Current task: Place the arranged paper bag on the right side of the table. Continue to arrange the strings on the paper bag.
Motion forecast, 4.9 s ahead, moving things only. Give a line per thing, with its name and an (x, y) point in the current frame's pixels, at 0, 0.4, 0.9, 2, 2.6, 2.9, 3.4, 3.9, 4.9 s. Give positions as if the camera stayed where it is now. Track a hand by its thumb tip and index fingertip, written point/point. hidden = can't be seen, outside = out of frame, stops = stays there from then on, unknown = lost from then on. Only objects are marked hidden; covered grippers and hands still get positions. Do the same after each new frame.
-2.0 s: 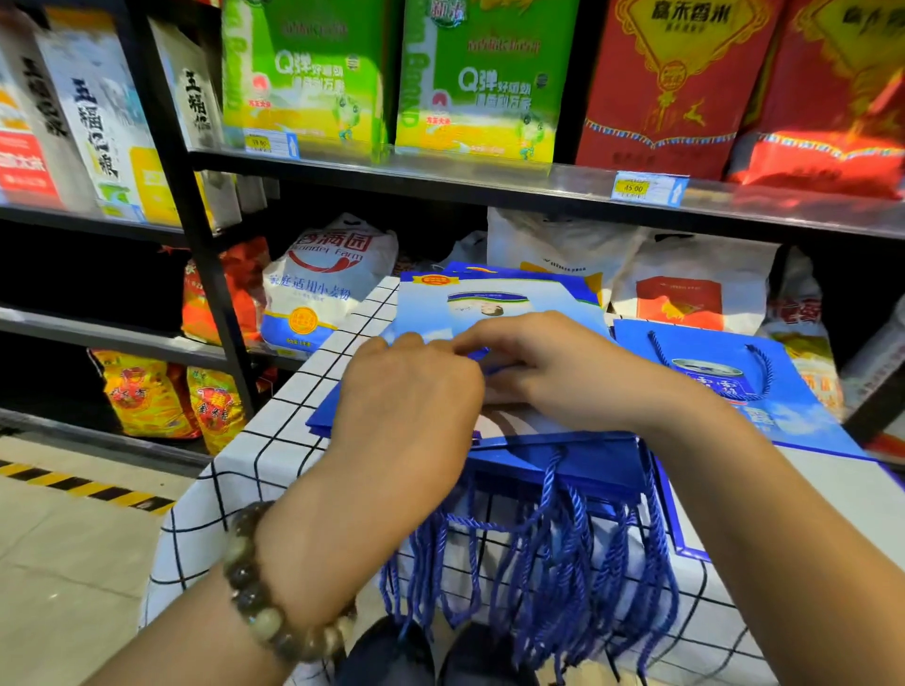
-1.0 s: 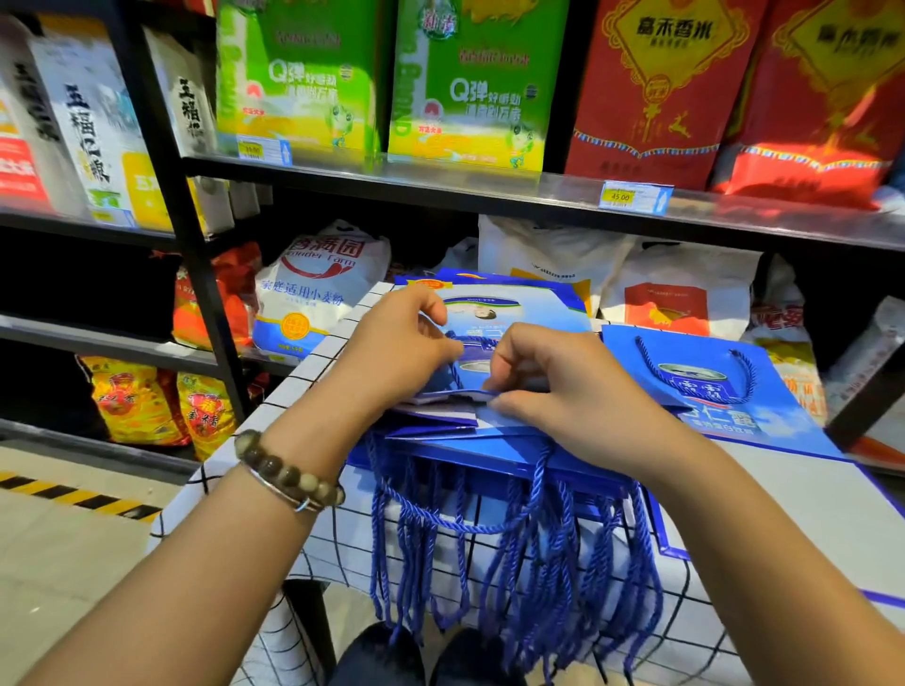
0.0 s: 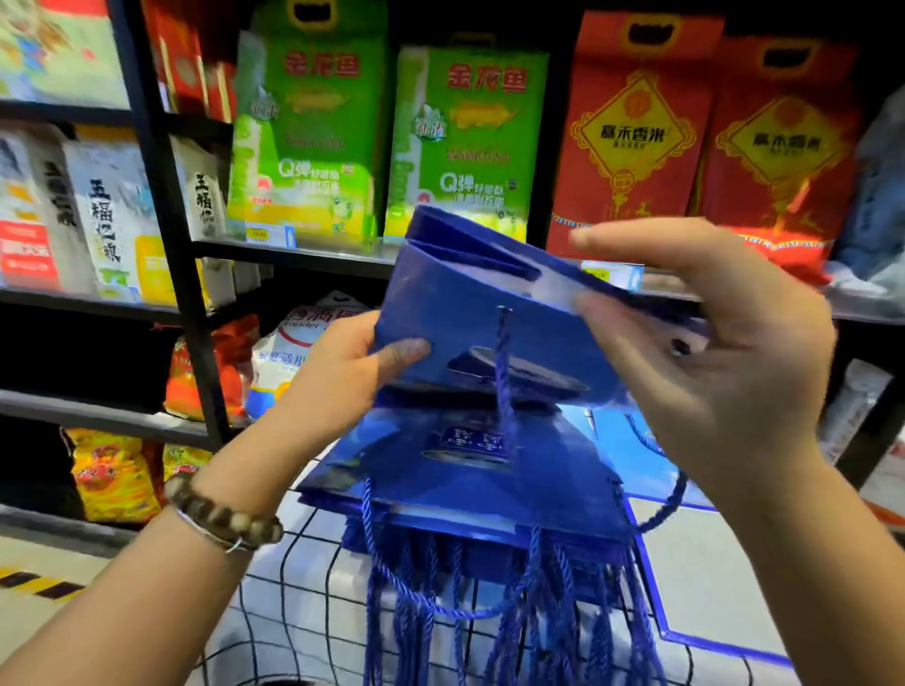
blue paper bag with rope handles: (502, 347) (478, 256) (642, 182) (700, 484) (709, 483) (718, 481) stops
blue paper bag with rope handles: (474, 431) (474, 431) (474, 431) (474, 431) (474, 431) (474, 431) (489, 412) (498, 417) (502, 414)
left hand: (437, 343)/(441, 334) (355, 230)/(376, 231) (499, 129)/(519, 104) (699, 496)/(665, 459) (742, 401)/(720, 385) (620, 381)/(629, 381) (476, 443)/(484, 474) (501, 467)/(487, 487) (478, 409)/(481, 420)
right hand: (584, 277)/(588, 231) (547, 293)/(568, 258) (728, 154)/(856, 18) (706, 467)/(722, 457) (693, 474)/(712, 459) (621, 417)/(608, 398) (525, 481)/(532, 491) (553, 391)/(552, 420) (449, 488)/(448, 475)

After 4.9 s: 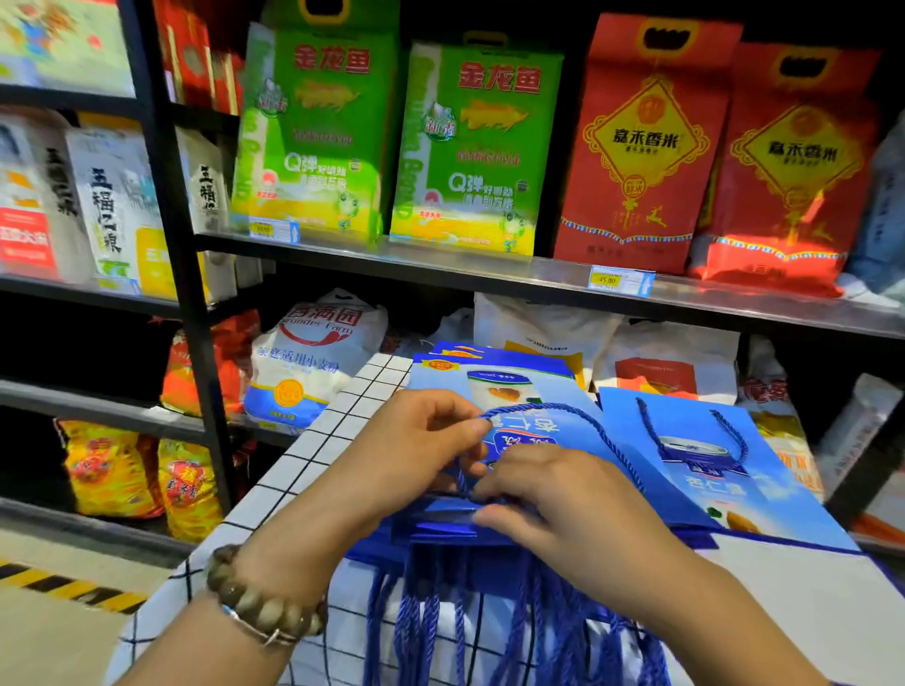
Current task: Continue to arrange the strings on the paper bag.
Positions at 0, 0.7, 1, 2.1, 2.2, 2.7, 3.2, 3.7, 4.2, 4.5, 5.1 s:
blue paper bag with rope handles: (509, 424) (518, 283) (493, 376) (479, 414) (487, 416) (480, 425) (463, 418) (455, 430) (454, 430) stops
left hand: (488, 420)/(492, 432) (616, 403)/(595, 275) (552, 444)/(550, 371) (464, 421)/(479, 405) (482, 410)/(496, 388) (518, 389)/(543, 379) (535, 521)/(510, 491) (514, 536)/(517, 539) (501, 520)/(502, 527) (496, 492)/(489, 482) (528, 516)/(509, 538)
right hand: (458, 505)/(456, 489) (678, 276)/(662, 303) (578, 402)/(589, 377) (473, 472)/(491, 487) (474, 470)/(485, 494) (492, 465)/(508, 497) (545, 455)/(552, 438) (545, 486)/(548, 470) (534, 489)/(538, 478) (532, 476)/(502, 459) (556, 478)/(511, 423)

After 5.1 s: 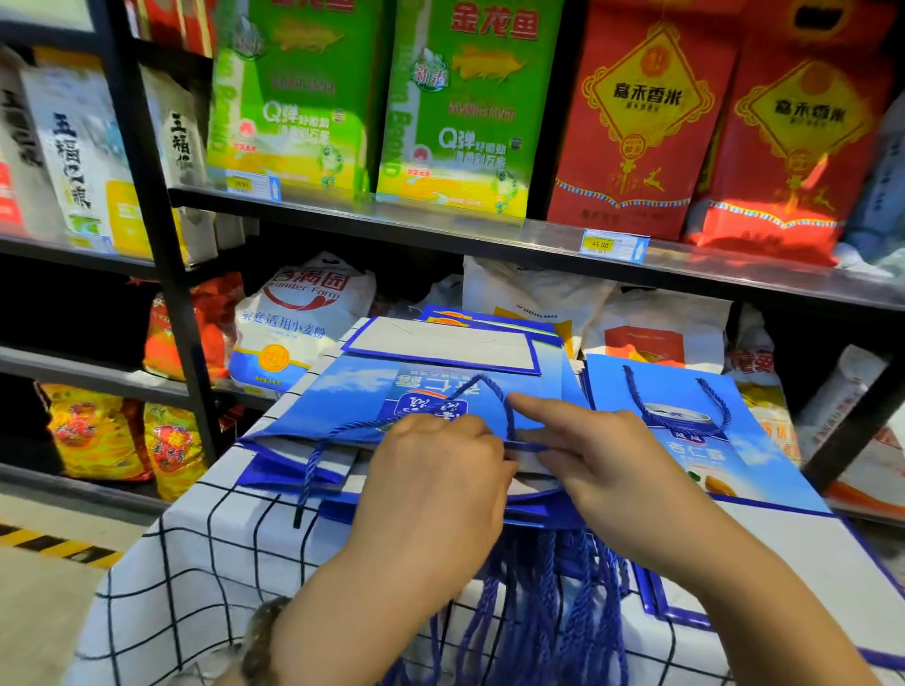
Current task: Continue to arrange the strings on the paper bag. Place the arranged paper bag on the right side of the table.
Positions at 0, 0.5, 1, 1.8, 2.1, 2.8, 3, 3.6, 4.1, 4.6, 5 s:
blue paper bag with rope handles: (431, 388) (441, 392) (438, 391) (445, 394) (440, 396) (440, 369) (482, 303) (523, 84) (743, 386) (715, 461) (704, 462)
left hand: (506, 476)/(487, 498) (510, 504)/(471, 531) (518, 447)/(515, 422) (381, 384)/(355, 383) (360, 383)/(323, 391) (306, 360)/(293, 398) (304, 327)/(317, 323) (421, 129)/(418, 109) (662, 382)/(638, 289) (660, 441)/(652, 422) (698, 485)/(672, 436)
right hand: (536, 438)/(492, 383) (534, 455)/(498, 425) (528, 482)/(518, 494) (545, 502)/(515, 504) (543, 480)/(534, 466) (574, 390)/(536, 375) (579, 327)/(574, 327) (628, 181)/(684, 142) (803, 418)/(854, 426) (763, 472)/(808, 443) (696, 472)/(706, 439)

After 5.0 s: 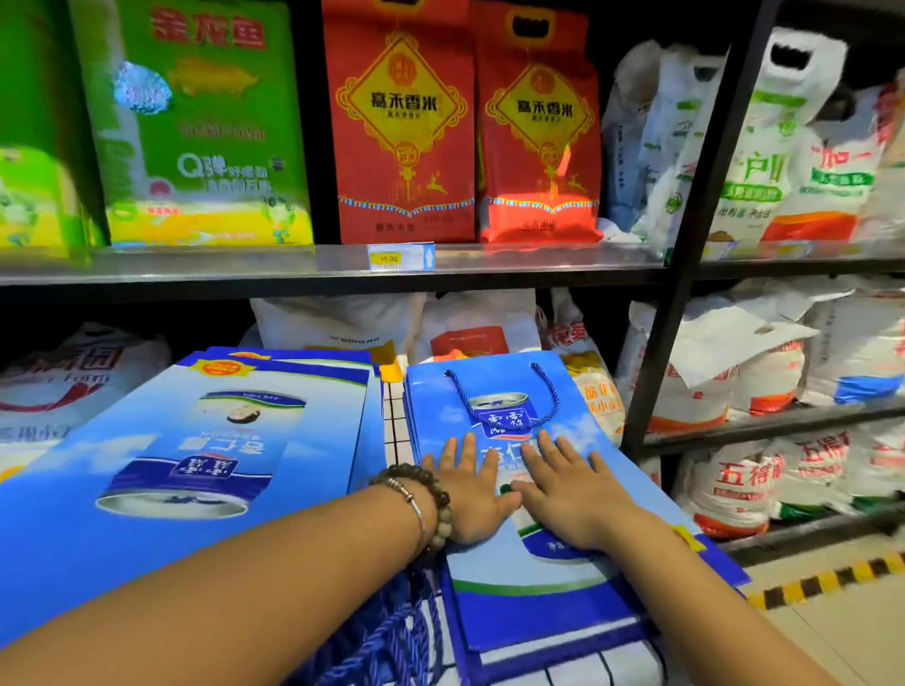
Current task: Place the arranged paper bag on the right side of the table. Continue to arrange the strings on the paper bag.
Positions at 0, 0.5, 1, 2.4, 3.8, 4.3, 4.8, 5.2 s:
blue paper bag with rope handles: (219, 446) (219, 446) (219, 446) (219, 504) (170, 507) (174, 503) (193, 492) (181, 503)
left hand: (516, 492)/(491, 444) (519, 425)/(504, 380) (198, 570)/(216, 520) (143, 399)/(143, 470) outside outside (41, 660)/(43, 654) outside
right hand: (514, 478)/(522, 436) (503, 466)/(502, 413) (200, 640)/(190, 583) (88, 606)/(225, 479) (79, 678)/outside (60, 664)/outside (95, 642)/(21, 598) (144, 609)/(70, 606)

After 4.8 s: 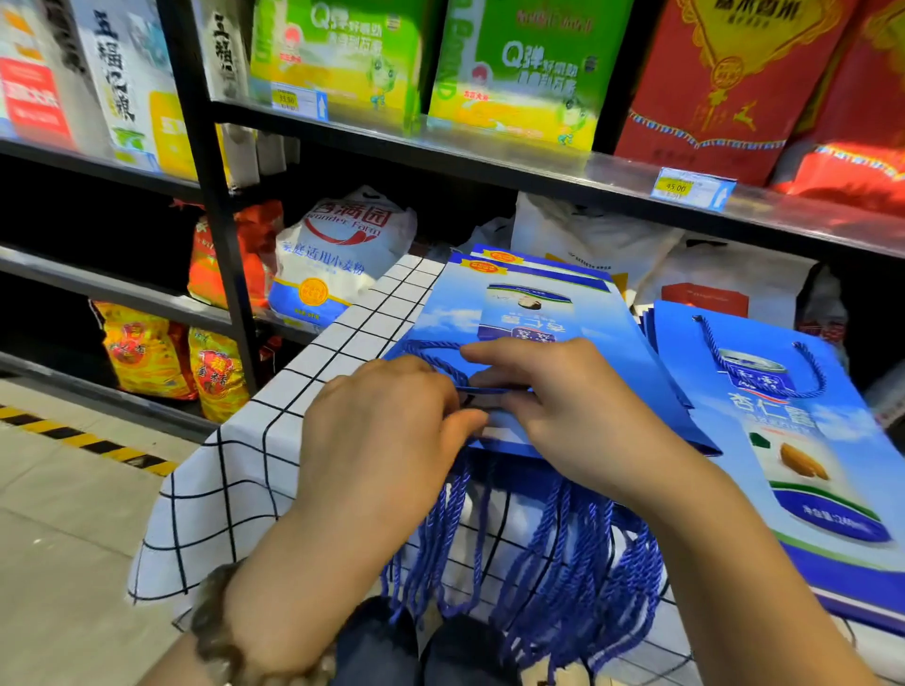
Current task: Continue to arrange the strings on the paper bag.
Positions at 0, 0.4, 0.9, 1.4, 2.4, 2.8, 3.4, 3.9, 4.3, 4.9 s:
blue paper bag with rope handles: (523, 328) (524, 332) (536, 333) (559, 337) (521, 324) (518, 324) (528, 322) (538, 330) (543, 325) (510, 324)
left hand: (497, 384)/(467, 386) (481, 398)/(457, 429) (519, 383)/(512, 375) (475, 309)/(485, 296) (537, 379)/(551, 356) (536, 385)/(546, 369) (602, 317)/(583, 390) (594, 265)/(592, 307) (566, 212)/(583, 240) (636, 377)/(619, 368)
right hand: (488, 394)/(451, 347) (523, 387)/(479, 365) (535, 418)/(533, 407) (499, 441)/(493, 421) (671, 372)/(681, 373) (463, 508)/(484, 491) (577, 333)/(587, 367) (613, 313)/(577, 366) (644, 373)/(649, 388) (661, 334)/(662, 327)

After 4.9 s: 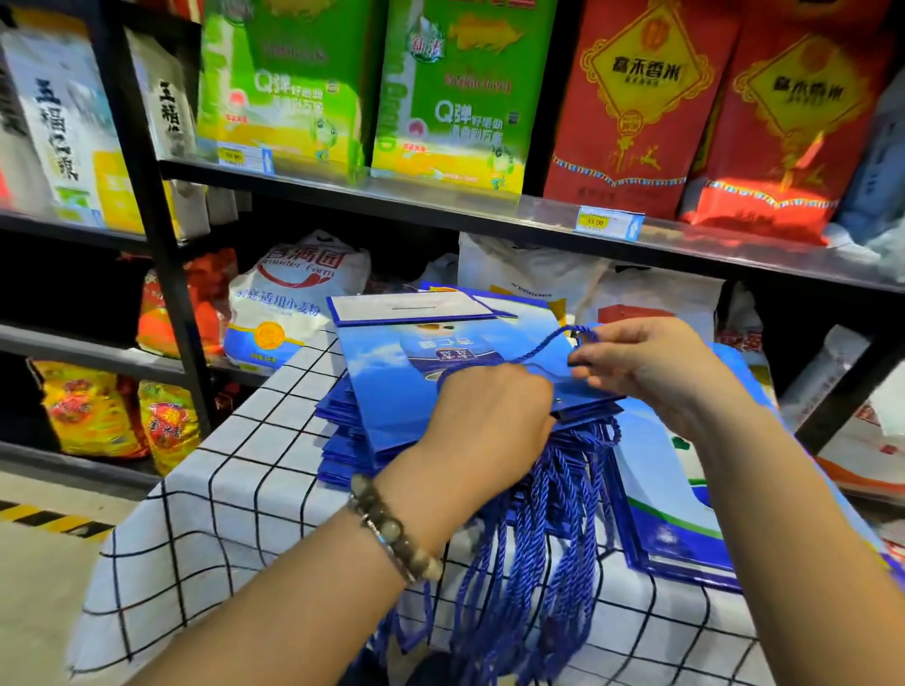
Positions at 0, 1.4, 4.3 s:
blue paper bag with rope handles: (445, 354) (443, 359) (574, 114)
left hand: (554, 393)/(542, 386) (518, 432)/(492, 454) outside
right hand: (575, 353)/(575, 347) (531, 416)/(491, 385) (693, 172)/(817, 104)

